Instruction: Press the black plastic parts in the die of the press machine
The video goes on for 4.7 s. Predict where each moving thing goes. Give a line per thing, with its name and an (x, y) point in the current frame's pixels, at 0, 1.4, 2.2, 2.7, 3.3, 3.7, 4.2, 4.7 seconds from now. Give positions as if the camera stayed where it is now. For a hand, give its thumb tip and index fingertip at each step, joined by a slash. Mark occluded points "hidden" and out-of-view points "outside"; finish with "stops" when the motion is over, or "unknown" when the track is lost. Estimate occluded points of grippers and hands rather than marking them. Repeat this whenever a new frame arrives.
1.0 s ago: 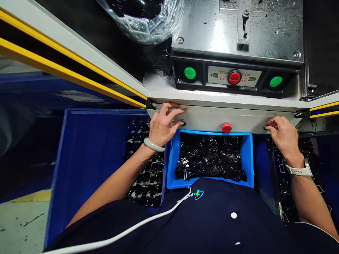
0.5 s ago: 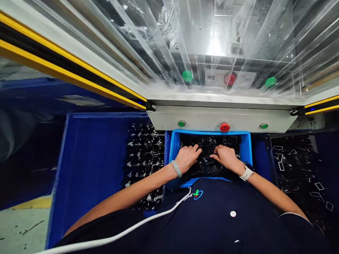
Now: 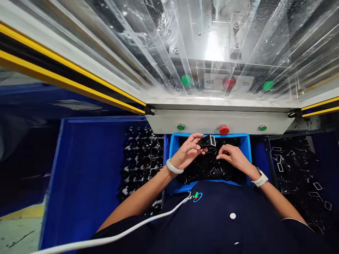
black plastic part: (208, 142) (204, 55) hidden hidden hidden hidden hidden hidden
black plastic part: hidden hidden hidden hidden hidden hidden (208, 148) (217, 141)
left hand: (201, 148)/(202, 138) (206, 50)/(200, 46) unknown
right hand: (216, 156)/(220, 157) outside (288, 150)/(285, 133) (265, 128)/(266, 126) (238, 144)/(236, 144) (230, 151)/(225, 148) (226, 153)/(229, 153) (229, 143)/(227, 136)

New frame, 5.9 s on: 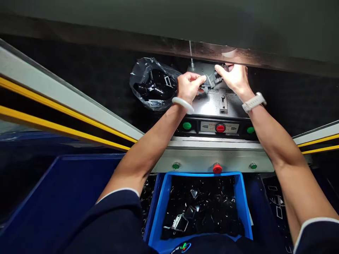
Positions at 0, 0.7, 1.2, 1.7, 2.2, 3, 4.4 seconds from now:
black plastic part: (205, 83) (223, 81) hidden hidden hidden hidden hidden
left hand: (205, 77)/(203, 79) (199, 114)/(200, 114) (177, 164)/(178, 154) (189, 221)/(193, 214) (178, 232)/(193, 214) (209, 180)/(215, 176) unknown

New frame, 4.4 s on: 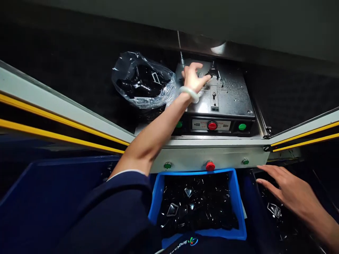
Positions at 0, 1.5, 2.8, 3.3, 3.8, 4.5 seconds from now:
right hand: (260, 179)/(257, 166) (159, 228)/(156, 226) (118, 240)/(121, 236) (102, 219)/(107, 216) unknown

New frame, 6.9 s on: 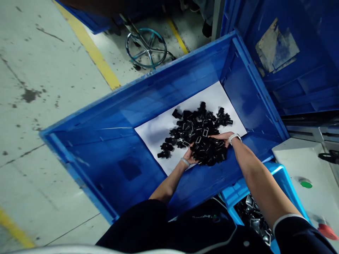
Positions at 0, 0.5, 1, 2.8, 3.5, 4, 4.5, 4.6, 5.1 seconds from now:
handful of black plastic parts: (208, 150) (212, 149) (214, 142) hidden hidden hidden hidden hidden hidden
handful of black plastic parts: hidden hidden hidden (205, 132) (208, 134) (206, 145) (209, 150) (211, 151) (216, 146)
left hand: (195, 142)/(201, 148) (199, 142)/(204, 148) (200, 131)/(210, 135) (180, 130)/(179, 129) (175, 116)/(173, 111) unknown

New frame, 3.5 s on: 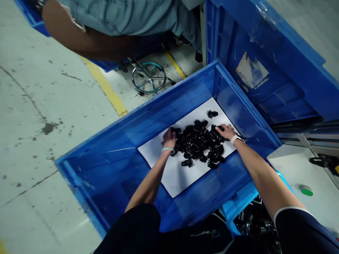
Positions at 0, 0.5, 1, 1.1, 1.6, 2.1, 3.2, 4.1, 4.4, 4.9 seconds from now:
handful of black plastic parts: (208, 147) (206, 158) (210, 163) (212, 163) (215, 158) (304, 219) outside outside stops
right hand: (217, 127)/(221, 126) (218, 140)/(222, 141) (202, 152)/(210, 156) (202, 152)/(210, 158) (206, 144)/(212, 154) (315, 225)/(291, 194) outside/(294, 231) outside outside (271, 247)/(273, 232)

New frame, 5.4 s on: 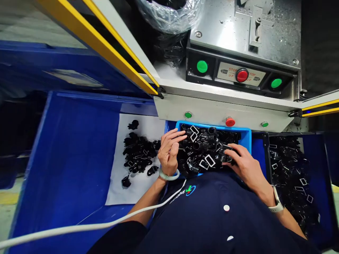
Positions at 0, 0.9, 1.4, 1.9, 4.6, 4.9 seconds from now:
white liner sheet: (135, 159) (135, 159) (135, 159) (135, 159) (131, 162) (125, 160)
left hand: (176, 143)/(187, 138) (170, 141)/(183, 139) (182, 140)/(177, 132) (177, 137)/(173, 128) (156, 142)/(159, 140) (143, 128)/(153, 129)
right hand: (224, 163)/(219, 153) (232, 144)/(231, 145) (232, 144)/(233, 141) (229, 140)/(232, 134) unknown

